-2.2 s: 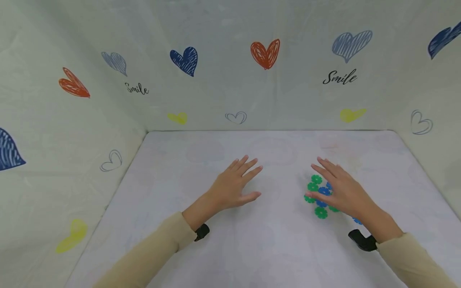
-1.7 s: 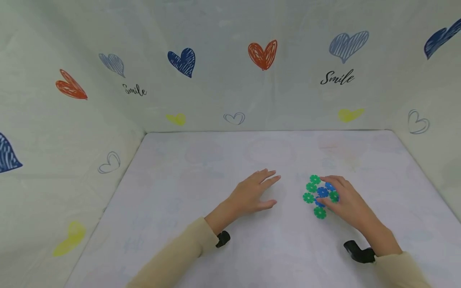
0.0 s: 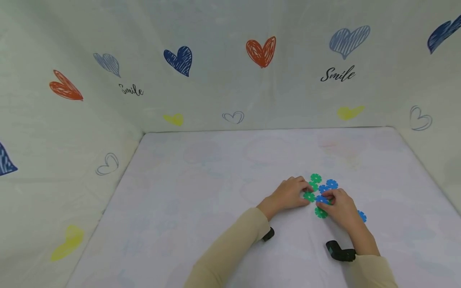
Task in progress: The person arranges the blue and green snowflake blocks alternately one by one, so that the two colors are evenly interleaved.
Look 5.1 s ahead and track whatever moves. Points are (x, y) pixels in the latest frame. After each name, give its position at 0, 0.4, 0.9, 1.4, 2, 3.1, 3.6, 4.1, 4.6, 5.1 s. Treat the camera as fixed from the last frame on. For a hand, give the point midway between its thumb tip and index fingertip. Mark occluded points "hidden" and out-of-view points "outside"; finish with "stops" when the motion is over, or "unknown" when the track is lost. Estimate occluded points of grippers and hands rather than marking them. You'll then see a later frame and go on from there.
green snowflake block: (309, 197) (310, 197) (309, 197) (308, 196) (289, 181) (229, 163) (215, 163) (209, 164) stops
left hand: (311, 199) (312, 200) (312, 200) (311, 199) (289, 183) (228, 165) (214, 165) (206, 166) stops

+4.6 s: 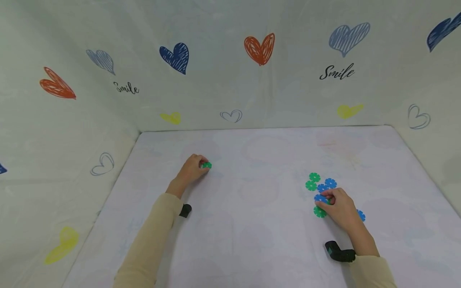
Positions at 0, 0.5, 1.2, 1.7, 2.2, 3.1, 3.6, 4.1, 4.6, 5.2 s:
blue snowflake block: (321, 198) (320, 198) (320, 198) (319, 196) (294, 185) (236, 170) (221, 167) (218, 165) stops
right hand: (320, 202) (320, 201) (320, 202) (318, 199) (292, 188) (234, 173) (218, 169) stops

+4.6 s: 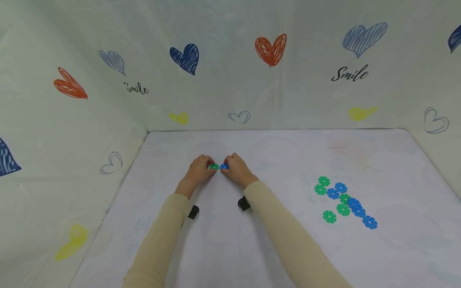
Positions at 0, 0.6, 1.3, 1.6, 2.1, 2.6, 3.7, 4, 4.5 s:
right hand: (221, 168) (223, 169) (223, 168) (223, 168) (223, 168) (222, 168) (238, 174) (252, 177) (282, 179)

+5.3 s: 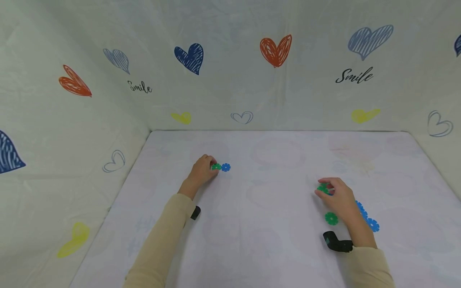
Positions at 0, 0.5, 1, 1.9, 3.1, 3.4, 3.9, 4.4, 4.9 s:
left hand: (214, 168) (214, 168) (213, 168) (214, 167) (223, 168) stops

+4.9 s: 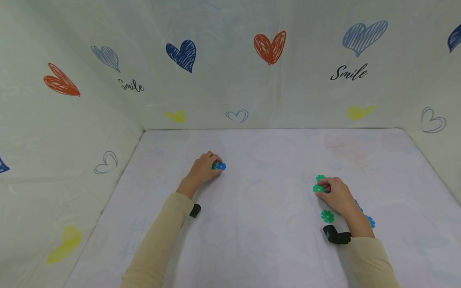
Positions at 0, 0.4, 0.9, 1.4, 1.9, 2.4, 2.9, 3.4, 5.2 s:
green snowflake block: (318, 188) (319, 188) (309, 185) (282, 179) (258, 174) (242, 170) (233, 168) stops
right hand: (318, 191) (318, 190) (308, 186) (281, 179) (256, 175) (241, 170) (232, 168) stops

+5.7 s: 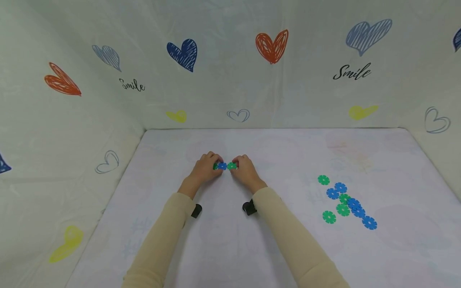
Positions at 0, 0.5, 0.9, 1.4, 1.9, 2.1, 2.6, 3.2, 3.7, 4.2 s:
right hand: (230, 167) (230, 167) (231, 167) (233, 169) (249, 173) (262, 174) (287, 179) (318, 184) (331, 187) (333, 191)

